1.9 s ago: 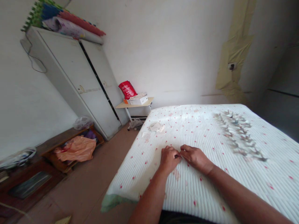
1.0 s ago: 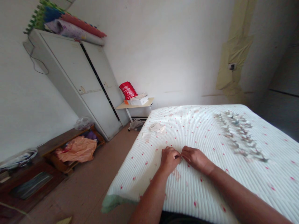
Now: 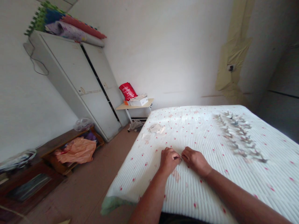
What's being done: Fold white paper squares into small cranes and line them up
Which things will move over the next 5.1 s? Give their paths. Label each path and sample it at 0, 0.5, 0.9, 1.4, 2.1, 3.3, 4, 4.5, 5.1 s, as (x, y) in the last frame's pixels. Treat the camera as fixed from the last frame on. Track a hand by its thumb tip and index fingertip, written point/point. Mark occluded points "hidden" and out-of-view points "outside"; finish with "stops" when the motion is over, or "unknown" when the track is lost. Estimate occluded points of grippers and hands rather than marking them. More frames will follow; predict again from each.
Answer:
left hand: (180, 159)/(181, 160) (179, 159)/(181, 159) (178, 158)/(180, 159) (179, 159)/(181, 158) (175, 157)/(178, 154) (177, 158)/(179, 159) stops
right hand: (184, 154)/(185, 159) (182, 156)/(184, 161) (181, 157)/(183, 160) (187, 153)/(186, 156) (188, 158)/(181, 158) (183, 158)/(183, 162) stops

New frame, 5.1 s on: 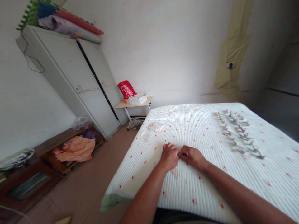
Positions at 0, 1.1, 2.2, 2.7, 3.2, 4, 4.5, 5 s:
right hand: (182, 156)/(182, 159) (186, 156)/(183, 154) (182, 158)/(180, 161) (188, 159)/(180, 160) (182, 156)/(180, 160) (182, 155)/(180, 158) (182, 154)/(180, 157) (187, 151)/(186, 153)

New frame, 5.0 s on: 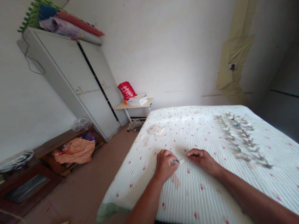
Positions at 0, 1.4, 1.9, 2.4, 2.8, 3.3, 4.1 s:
right hand: (189, 157)/(188, 158) (180, 159)/(182, 161) (181, 158)/(181, 161) (180, 158)/(181, 160) (186, 164)/(184, 165) (188, 162)/(185, 165) (185, 162)/(180, 166)

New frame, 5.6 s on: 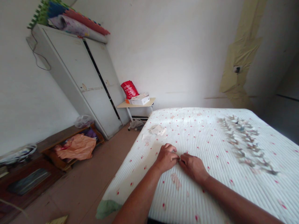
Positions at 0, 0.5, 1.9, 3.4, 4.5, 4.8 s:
left hand: (177, 160)/(179, 160) (178, 160)/(179, 160) (177, 160)/(178, 160) (173, 165)/(180, 163) (168, 166)/(172, 166) (165, 162)/(168, 163)
right hand: (182, 160)/(183, 164) (181, 160)/(183, 163) (181, 160)/(183, 165) (183, 163)/(183, 166) (199, 169)/(197, 172) (189, 166)/(188, 166)

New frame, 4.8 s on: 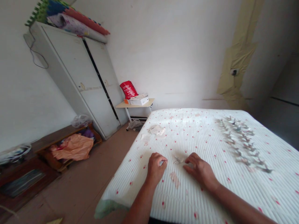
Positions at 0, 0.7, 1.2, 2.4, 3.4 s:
small white paper crane: (180, 161) (179, 161) (179, 160) (180, 160) (278, 142)
right hand: (188, 165)/(187, 166) (183, 161)/(183, 164) (182, 161)/(183, 164) (183, 160)/(183, 164) (277, 144)/(282, 151)

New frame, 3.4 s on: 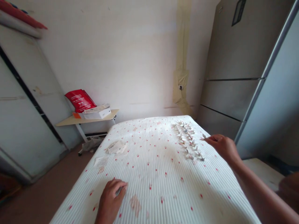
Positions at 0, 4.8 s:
left hand: (125, 186)/(126, 188) (127, 167)/(128, 165)
right hand: (204, 139)/(207, 143) (133, 190)/(143, 183)

